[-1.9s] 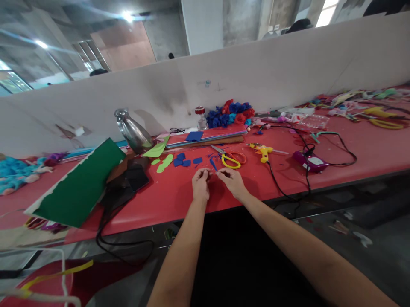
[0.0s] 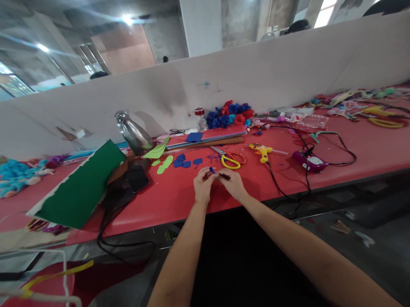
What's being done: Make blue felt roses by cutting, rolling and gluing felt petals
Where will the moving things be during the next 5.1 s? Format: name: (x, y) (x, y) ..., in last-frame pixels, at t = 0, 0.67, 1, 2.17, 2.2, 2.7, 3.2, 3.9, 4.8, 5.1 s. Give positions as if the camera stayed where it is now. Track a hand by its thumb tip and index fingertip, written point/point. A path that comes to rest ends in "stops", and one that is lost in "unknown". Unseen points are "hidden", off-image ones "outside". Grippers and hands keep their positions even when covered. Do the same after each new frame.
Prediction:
rolled blue felt bud on a thin stem: (212, 171) (214, 164) (211, 169) (213, 170) (213, 170) (212, 168) (213, 168) (199, 165) (208, 163) (207, 164)
left hand: (217, 175)/(214, 172) (211, 170)/(211, 172) (216, 173)/(217, 172) (216, 174)/(218, 173) (216, 174)/(218, 173) (215, 174)/(214, 173) (216, 173)/(218, 172) (206, 169)/(207, 172) (211, 171)/(211, 171) (212, 172)/(211, 170)
right hand: (216, 176)/(215, 177) (216, 175)/(216, 176) (216, 177)/(215, 178) (215, 178)/(216, 180) (215, 178)/(216, 180) (216, 178)/(215, 179) (215, 178)/(215, 179) (218, 173)/(218, 176) (213, 171)/(212, 170) (222, 164)/(221, 167)

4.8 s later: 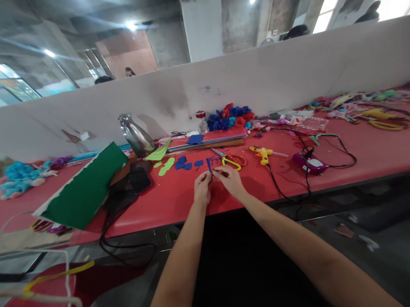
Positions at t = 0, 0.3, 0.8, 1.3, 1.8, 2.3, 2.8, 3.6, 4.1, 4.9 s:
rolled blue felt bud on a thin stem: (209, 165) (208, 167) (209, 166) (208, 168) (208, 170) (207, 166) (193, 157) (198, 149) (175, 152) (181, 167)
left hand: (212, 173)/(212, 173) (213, 174)/(212, 172) (214, 174)/(213, 173) (215, 174)/(211, 174) (215, 175)/(213, 177) (211, 171)/(214, 171) (205, 165)/(204, 164) (200, 155)/(202, 156) (180, 155)/(181, 161) (184, 174)/(184, 181)
right hand: (214, 173)/(213, 172) (223, 166)/(222, 169) (215, 183)/(214, 183) (216, 184)/(213, 185) (216, 184)/(213, 186) (216, 183)/(214, 185) (213, 173)/(212, 176) (205, 157)/(203, 156) (202, 166)/(198, 168) (204, 167)/(199, 168)

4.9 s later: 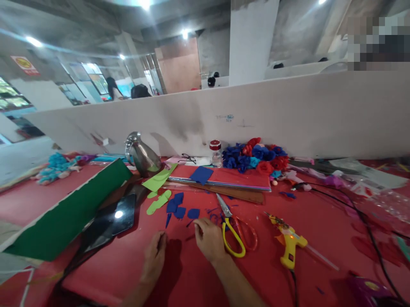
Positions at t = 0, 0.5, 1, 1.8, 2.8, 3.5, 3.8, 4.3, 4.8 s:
rolled blue felt bud on a thin stem: (168, 220) (164, 206) (182, 193) (189, 196) (178, 192) (182, 194) (190, 197) (176, 194) (175, 193)
blue felt petal: (193, 213) (193, 213) (199, 205) (199, 207) (189, 204) (192, 207) (196, 210) (192, 206) (190, 206)
scissors with yellow and red handles: (232, 228) (232, 228) (232, 228) (232, 228) (238, 231) (230, 236) (235, 232) (238, 234) (238, 234)
left hand: (167, 236)/(166, 243) (167, 218)/(170, 220) (184, 200)/(190, 202) (195, 210)/(195, 207) (190, 201)/(188, 202) (192, 203)/(191, 204) (198, 207)/(199, 205) (191, 203)/(189, 202) (189, 200)/(187, 200)
right hand: (198, 226)/(192, 225) (197, 213)/(196, 207) (202, 207)/(203, 207) (200, 209)/(200, 204) (242, 241)/(238, 232) (233, 248)/(235, 238) (243, 236)/(240, 227) (214, 221)/(217, 219) (208, 207)/(205, 205)

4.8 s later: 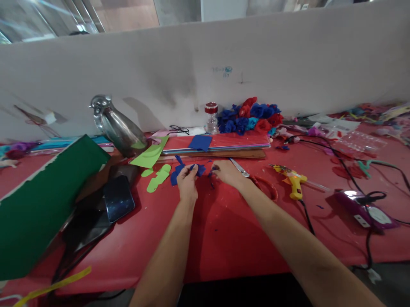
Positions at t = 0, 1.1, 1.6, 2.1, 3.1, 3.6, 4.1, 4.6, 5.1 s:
yellow hot glue gun: (294, 180) (294, 180) (294, 180) (294, 180) (294, 179) (273, 176) (236, 188) stops
rolled blue felt bud on a thin stem: (179, 160) (170, 161) (175, 161) (196, 161) (199, 162) (202, 165) stops
blue felt petal: (199, 171) (209, 166) (196, 170) (209, 175) (212, 176) (209, 182) stops
left hand: (198, 164)/(194, 166) (191, 162)/(185, 168) (195, 164)/(188, 169) (211, 169)/(208, 172) (214, 175)/(208, 176) (211, 182)/(209, 180) stops
right hand: (215, 171)/(210, 170) (217, 172)/(213, 170) (203, 185)/(199, 176) (212, 173)/(213, 173) (288, 186)/(295, 190) (259, 189)/(260, 179) (229, 193)/(235, 205) (226, 193)/(234, 203) (227, 192)/(238, 206)

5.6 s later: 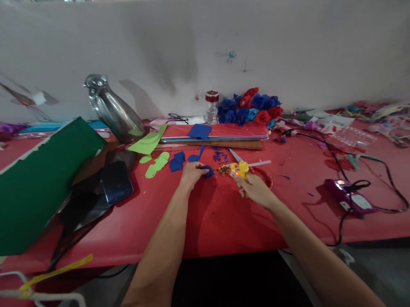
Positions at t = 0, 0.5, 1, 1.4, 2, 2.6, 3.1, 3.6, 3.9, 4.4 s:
yellow hot glue gun: (240, 170) (281, 159) (283, 162) stops
rolled blue felt bud on a thin stem: (202, 152) (196, 147) (209, 155) (207, 146) (208, 148) (213, 148) (217, 150) stops
blue felt petal: (208, 171) (208, 164) (216, 169) (226, 154) stops
left hand: (209, 171)/(207, 170) (208, 163)/(205, 161) (216, 168)/(211, 165) (206, 157)/(207, 159) (213, 159)/(211, 165) (218, 160)/(215, 166) (219, 161)/(215, 167) (220, 162)/(217, 166) (220, 162)/(216, 162) (219, 163)/(214, 161)
right hand: (233, 174)/(239, 187) (276, 154)/(279, 161) (216, 165)/(213, 167) (230, 152)/(228, 154) (232, 148)/(232, 151) (231, 148)/(231, 152) (231, 149)/(231, 152) (230, 150)/(229, 153) stops

